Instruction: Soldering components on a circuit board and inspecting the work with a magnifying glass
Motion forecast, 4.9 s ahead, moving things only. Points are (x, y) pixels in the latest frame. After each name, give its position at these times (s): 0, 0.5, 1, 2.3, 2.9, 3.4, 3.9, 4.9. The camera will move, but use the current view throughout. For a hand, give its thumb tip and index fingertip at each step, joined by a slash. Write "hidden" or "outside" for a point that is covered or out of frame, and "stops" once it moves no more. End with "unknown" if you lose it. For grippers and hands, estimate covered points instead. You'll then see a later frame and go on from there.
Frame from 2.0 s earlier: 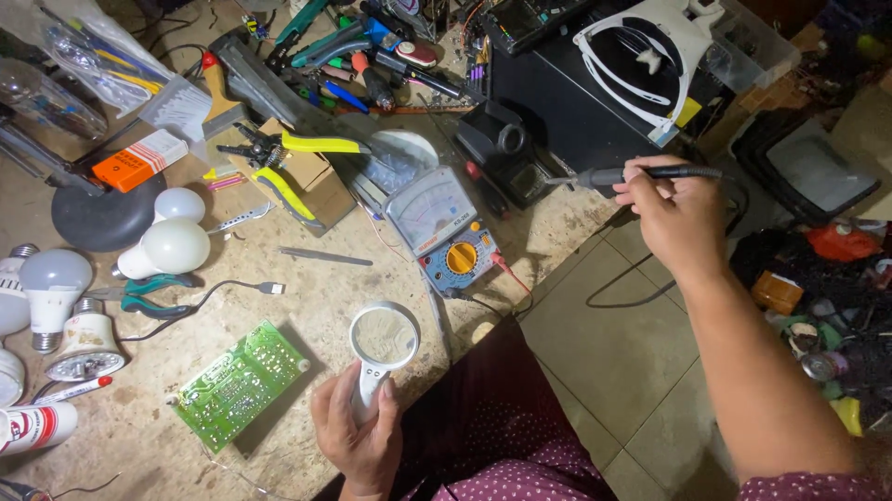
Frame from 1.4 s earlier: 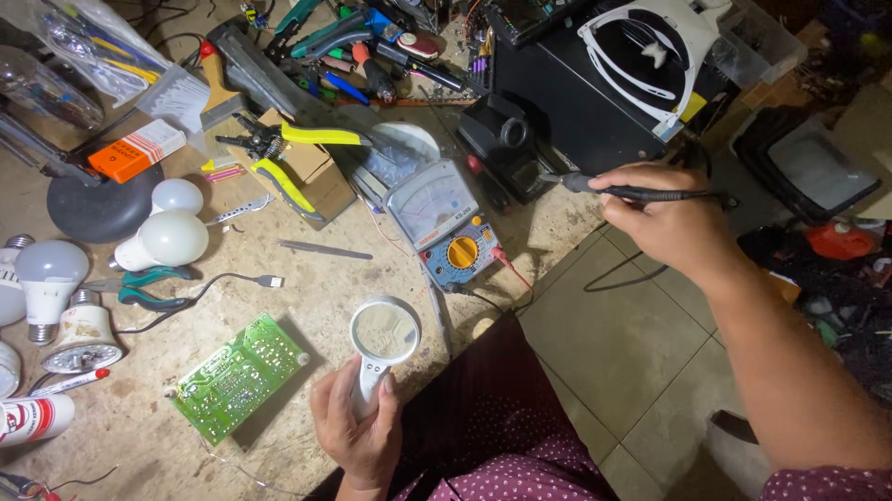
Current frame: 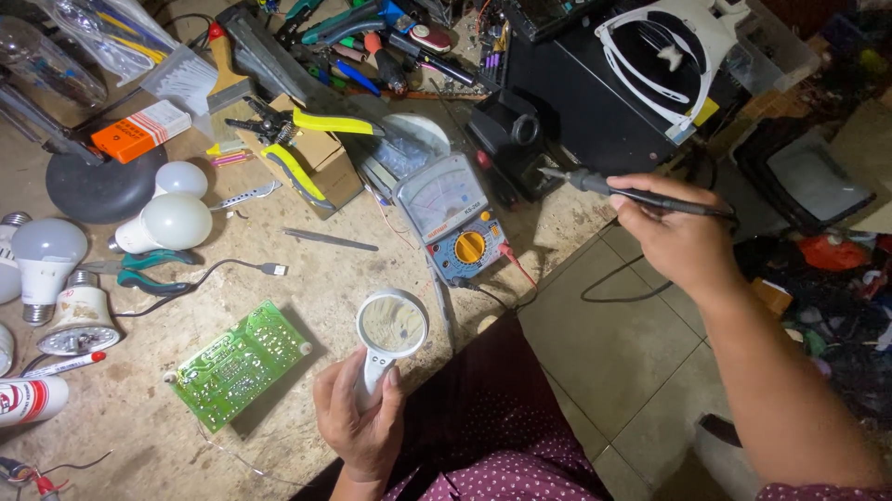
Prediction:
grey and black soldering iron: (630, 193) (629, 193) (633, 183) (655, 241) (558, 282) (524, 264) (491, 246) (422, 336)
white magnifying glass: (387, 341) (386, 342) (387, 343) (386, 347) (267, 438) (124, 500) (241, 438) (200, 456)
left hand: (391, 371)/(359, 353) (392, 371)/(357, 352) (391, 372)/(357, 354) (392, 374)/(354, 356) (280, 479)/(237, 467) outside (250, 474)/(202, 472) (220, 492)/(171, 486)
right hand: (618, 200)/(610, 184) (613, 196)/(608, 186) (653, 179)/(637, 188) (708, 241)/(684, 231) (587, 311)/(597, 276) unknown

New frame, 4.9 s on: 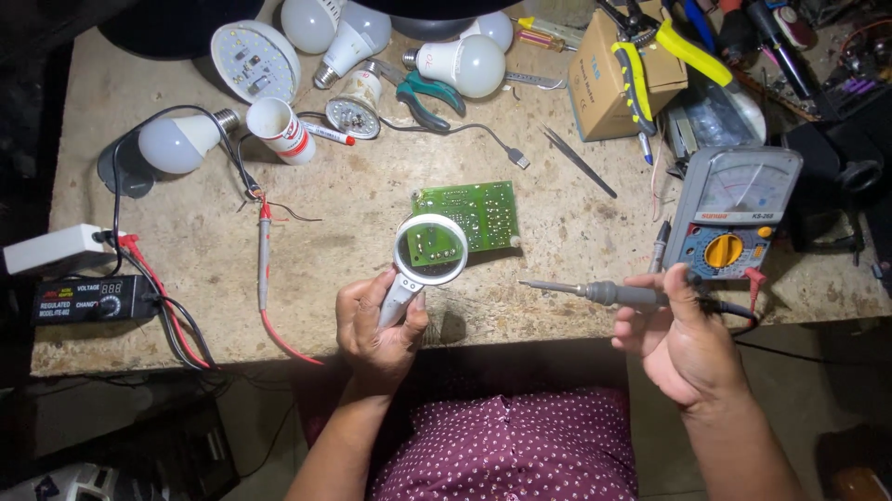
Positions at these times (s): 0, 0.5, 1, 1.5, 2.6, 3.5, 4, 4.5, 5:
grey and black soldering iron: (627, 295) (632, 378) (635, 373) (630, 330) (559, 260) (560, 275) (552, 287) (550, 291) (544, 291)
white magnifying glass: (420, 266) (430, 268) (435, 269) (448, 271) (460, 254) (455, 257) stops
left hand: (420, 304)/(389, 274) (427, 311)/(398, 275) (429, 303)/(402, 274) (437, 301)/(413, 275) (451, 286)/(425, 259) (447, 290)/(419, 261) (450, 296)/(422, 268) stops
right hand: (676, 273)/(631, 288) (662, 355)/(632, 365) (662, 355)/(624, 360) (644, 324)/(627, 320) (545, 260)/(554, 248) (549, 274)/(563, 264) (534, 289)/(550, 277) (533, 291)/(549, 281) (527, 291)/(544, 279)

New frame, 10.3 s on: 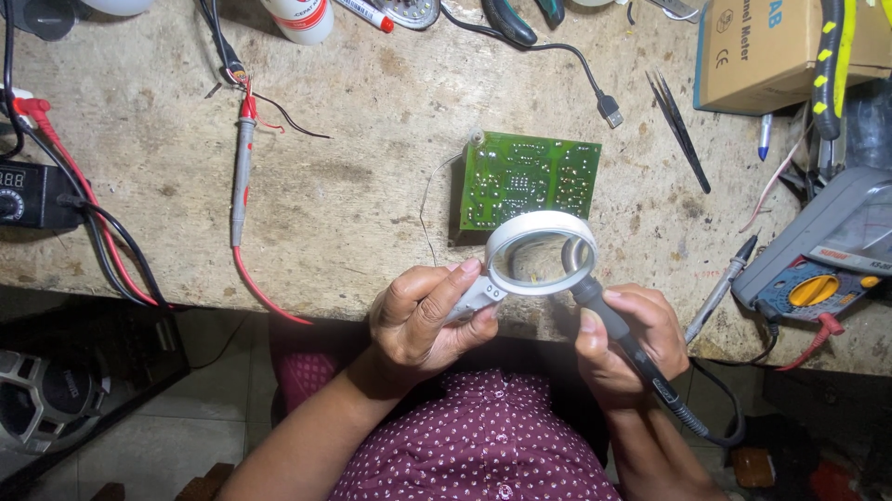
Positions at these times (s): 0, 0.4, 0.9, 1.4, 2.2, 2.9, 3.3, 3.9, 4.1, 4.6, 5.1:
grey and black soldering iron: (606, 315) (607, 314) (620, 310) (619, 303) (614, 302) (645, 263) (646, 248) (644, 222) (652, 222) stops
green circuit board: (528, 185) (528, 185) (528, 185) (528, 185) (528, 185) (528, 185) (528, 185) (528, 185) (533, 184) (524, 205) (532, 184)
right hand: (584, 305)/(606, 298) (585, 305)/(608, 298) (603, 304)/(623, 298) (601, 294)/(622, 288) (600, 294)/(619, 288) (637, 264)/(649, 255) (645, 257)/(660, 234) (591, 229)/(631, 208) (594, 233)/(639, 211) (586, 237)/(644, 223) (590, 231)/(648, 219)

